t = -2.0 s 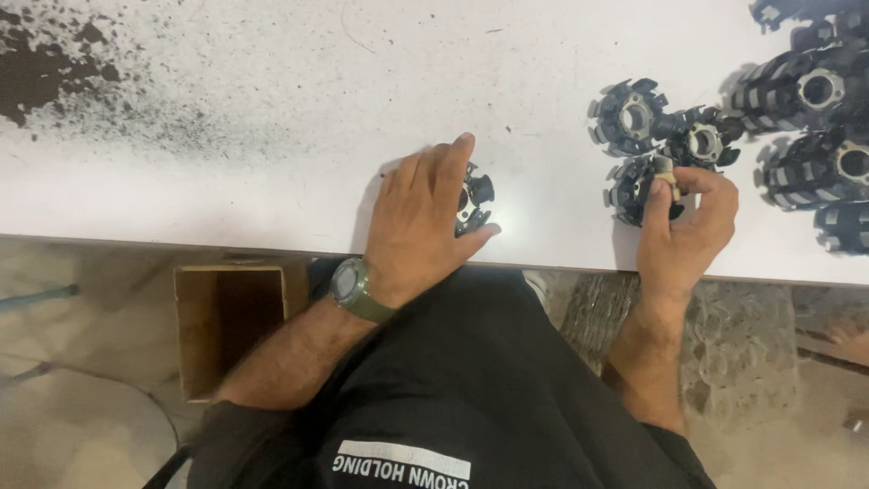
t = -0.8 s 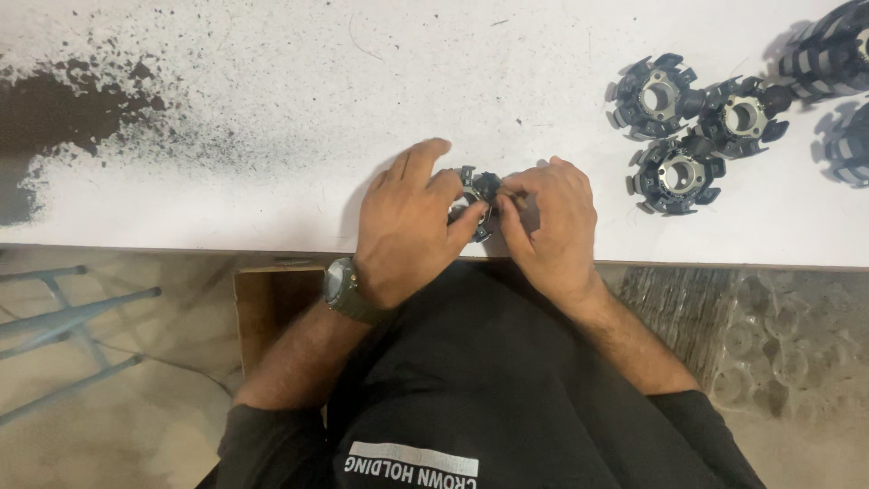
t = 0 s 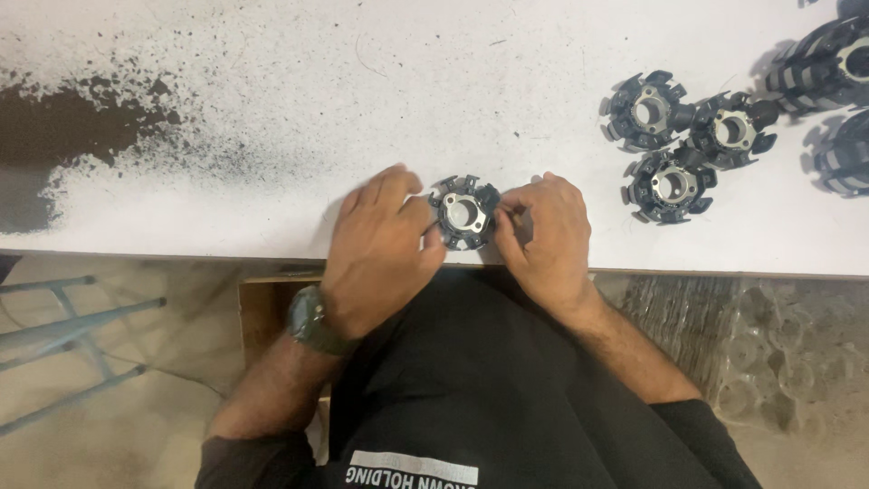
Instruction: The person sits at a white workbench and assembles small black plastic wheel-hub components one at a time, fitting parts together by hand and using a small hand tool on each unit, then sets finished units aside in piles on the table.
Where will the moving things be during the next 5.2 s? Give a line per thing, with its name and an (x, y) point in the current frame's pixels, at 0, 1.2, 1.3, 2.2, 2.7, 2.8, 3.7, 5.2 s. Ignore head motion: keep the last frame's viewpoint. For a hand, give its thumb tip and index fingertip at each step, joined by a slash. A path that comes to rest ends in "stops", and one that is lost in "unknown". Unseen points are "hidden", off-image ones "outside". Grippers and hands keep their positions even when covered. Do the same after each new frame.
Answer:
small blade knife with taped handle: (513, 211) (505, 228) (504, 228) (501, 225) (506, 213) (507, 212) (505, 219) (487, 217)
left hand: (428, 224)/(420, 216) (469, 224)/(467, 211) (472, 218)/(466, 207) (468, 211)/(464, 202) (464, 211)/(453, 193) (458, 205)/(451, 191) (450, 217)/(448, 207) (443, 221)/(437, 206)
right hand: (501, 211)/(509, 201) (495, 228)/(498, 216) (496, 227)/(497, 215) (497, 226)/(495, 215) (498, 215)/(503, 206) (498, 212)/(503, 204) (492, 220)/(499, 208) (486, 225)/(487, 215)

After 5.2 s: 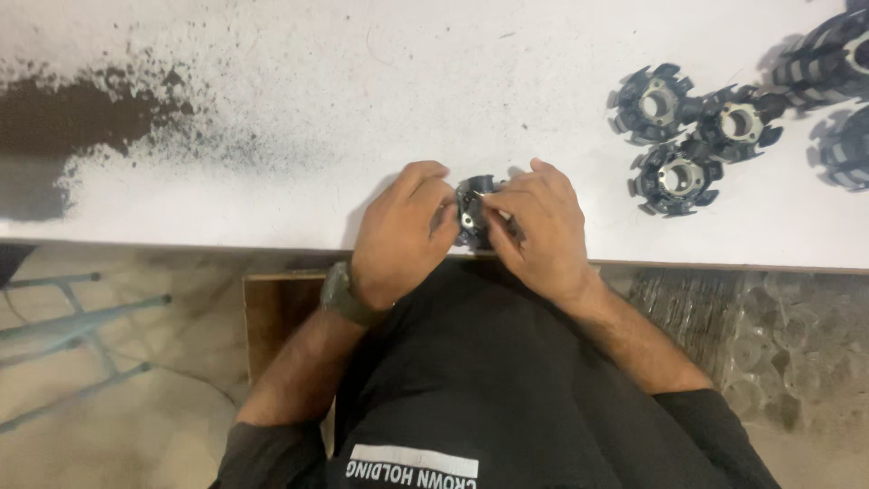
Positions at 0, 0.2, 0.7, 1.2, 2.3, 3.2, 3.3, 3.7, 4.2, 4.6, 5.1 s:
small blade knife with taped handle: (494, 205) (601, 198) (604, 204) (604, 204) (604, 204) (573, 169) (550, 161) (537, 155) (540, 160) (528, 182) (510, 235)
black toothed hub with metal centre: (470, 213) (486, 214) (668, 82) (649, 99) (808, 139) stops
black toothed hub with metal centre: (654, 105) (654, 105) (654, 105) (642, 118) (807, 140) hidden hidden hidden hidden hidden hidden
black toothed hub with metal centre: (678, 178) (678, 178) (674, 183) (737, 114) (847, 205) stops
black toothed hub with metal centre: (737, 122) (737, 122) (737, 122) (722, 122) outside hidden hidden hidden hidden hidden hidden
small black plastic bobbin: hidden hidden hidden hidden outside outside (235, 4) (490, 191) (496, 200) (497, 196) (494, 203)
left hand: (451, 208)/(445, 193) (502, 240)/(477, 162) (675, 150)/(694, 52) (632, 156)/(676, 66) (729, 180)/(775, 102) outside (268, 9)/outside (477, 204)/(495, 172) (480, 213)/(491, 195) (481, 216)/(483, 206) (481, 227)/(476, 221)
right hand: (493, 214)/(495, 202) (605, 213)/(619, 206) (631, 219)/(669, 195) (690, 157)/(738, 130) (785, 222)/outside (601, 178)/(605, 171) (574, 172)/(580, 164) (537, 185)/(559, 154) (551, 185)/(547, 170) (500, 225)/(512, 193) (510, 246)/(521, 234)

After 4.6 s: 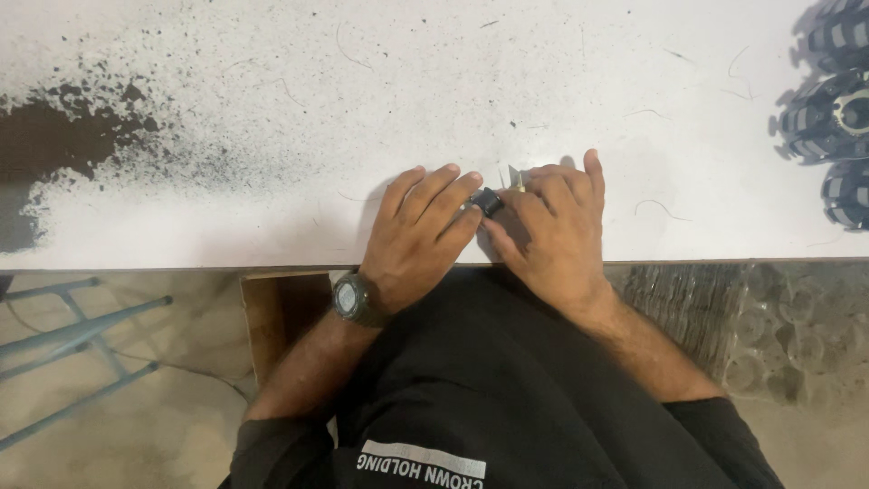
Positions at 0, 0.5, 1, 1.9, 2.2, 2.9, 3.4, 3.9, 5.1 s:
small blade knife with taped handle: (517, 183) (500, 242) (497, 245) (494, 244) (491, 240) (487, 233) (499, 185) (504, 193) (512, 257)
small black plastic bobbin: (485, 202) (482, 208) (481, 211) (479, 212) (475, 209) (475, 211) (484, 210) (483, 218) (488, 225)
left hand: (470, 220)/(472, 210) (471, 230)/(465, 225) (469, 229)/(466, 226) (468, 224)/(466, 220) (467, 229)/(465, 221) (465, 229)/(464, 217) (473, 220)/(466, 208) (467, 236)/(466, 230) (485, 239)/(466, 234)
right hand: (491, 226)/(502, 194) (503, 248)/(513, 238) (497, 247)/(504, 238) (497, 245)/(499, 237) (498, 247)/(499, 248) (498, 237)/(493, 241) (482, 237)/(492, 200) (481, 241)/(494, 213) (512, 250)/(517, 242)

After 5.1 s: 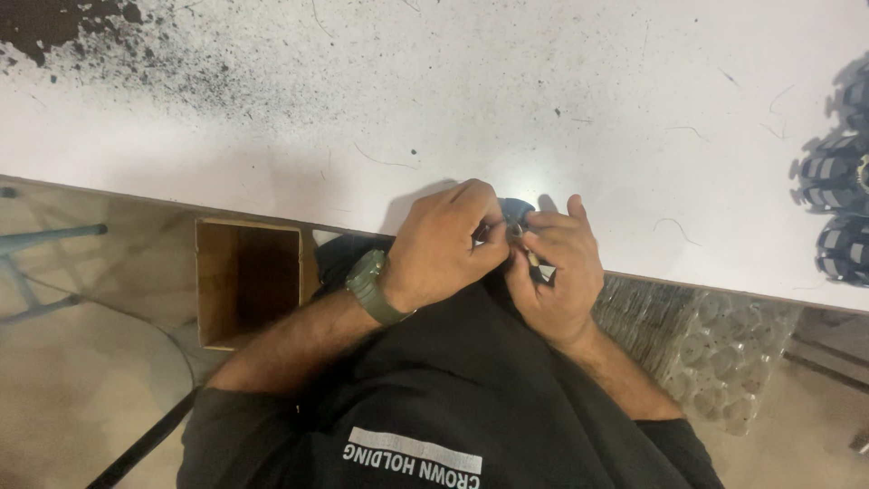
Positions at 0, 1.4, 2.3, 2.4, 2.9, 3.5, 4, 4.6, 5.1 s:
small blade knife with taped handle: (530, 254) (645, 166) (631, 166) (615, 166) (535, 169) (542, 186) (527, 242) (527, 243) (527, 249)
small black plastic bobbin: hidden hidden (477, 157) (496, 180) (498, 192) (514, 202) stops
right hand: (519, 245)/(531, 239) (639, 177)/(662, 166) (631, 191)/(622, 181) (610, 199)/(600, 181) (501, 215)/(524, 185) (506, 223)/(532, 200) (516, 240)/(530, 230) stops

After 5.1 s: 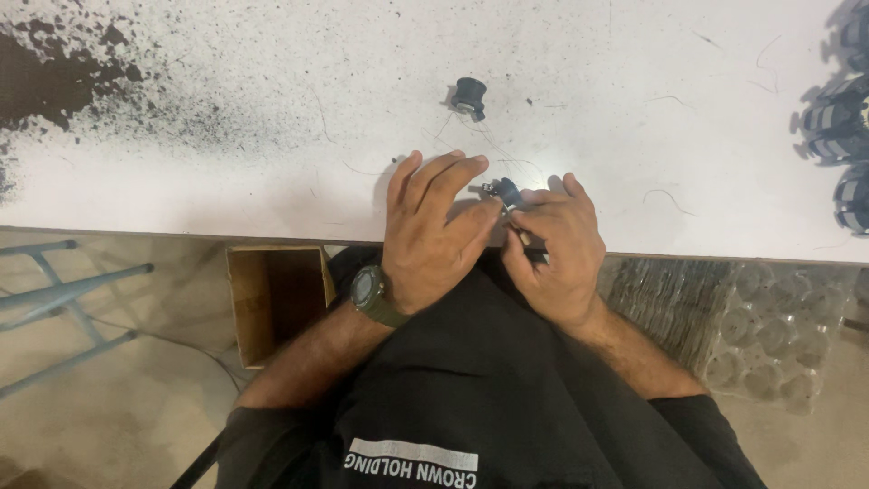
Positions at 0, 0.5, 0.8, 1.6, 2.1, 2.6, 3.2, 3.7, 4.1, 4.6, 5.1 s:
small blade knife with taped handle: (521, 238) (520, 238) (520, 239) (513, 218) (528, 170) (521, 177) (535, 210) (535, 255) (660, 155) (538, 157) (526, 168)
small black plastic bobbin: (502, 193) (501, 196) (502, 197) (500, 193) (503, 195) (500, 207) (503, 207) (511, 210) (759, 15) stops
small black plastic bobbin: (468, 96) (468, 96) (468, 96) (468, 96) (468, 96) (468, 96) (468, 96) (468, 96) (476, 102) (452, 181) (496, 191)
left hand: (491, 216)/(494, 202) (491, 217)/(488, 212) (483, 213)/(482, 204) (469, 209)/(470, 197) (480, 198)/(479, 191) (483, 218)/(483, 209) (482, 216)/(471, 207) (491, 223)/(481, 214) (453, 105)/(490, 65) (450, 200)/(454, 161) (480, 212)/(494, 192)
right hand: (510, 229)/(519, 217) (509, 229)/(518, 220) (509, 230)/(517, 223) (515, 227)/(515, 222) (499, 216)/(514, 183) (499, 225)/(510, 197) (520, 230)/(527, 220) (518, 240)/(521, 236) (649, 171)/(652, 156) (512, 220)/(523, 177) (499, 214)/(517, 186)

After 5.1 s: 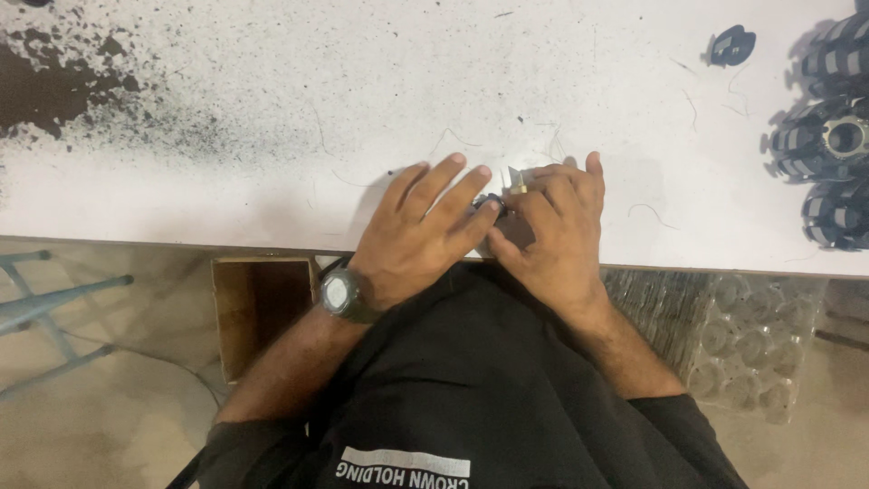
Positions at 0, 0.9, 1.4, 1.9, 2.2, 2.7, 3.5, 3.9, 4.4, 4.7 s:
small blade knife with taped handle: (517, 183) (508, 241) (511, 248) (513, 247) (516, 247) (529, 231) (528, 209) (521, 180) (516, 189) (516, 187)
left hand: (475, 226)/(488, 206) (472, 223)/(474, 214) (478, 218)/(474, 215) (473, 222)/(469, 213) (478, 224)/(468, 211) (479, 224)/(485, 194) (464, 228)/(465, 203) (479, 231)/(473, 215) stops
right hand: (491, 228)/(509, 200) (501, 240)/(507, 229) (501, 241)/(505, 232) (505, 238)/(510, 233) (505, 238)/(513, 233) (522, 233)/(539, 220) (524, 225)/(529, 210) (495, 239)/(508, 194) (490, 236)/(501, 204) (489, 235)/(501, 204)

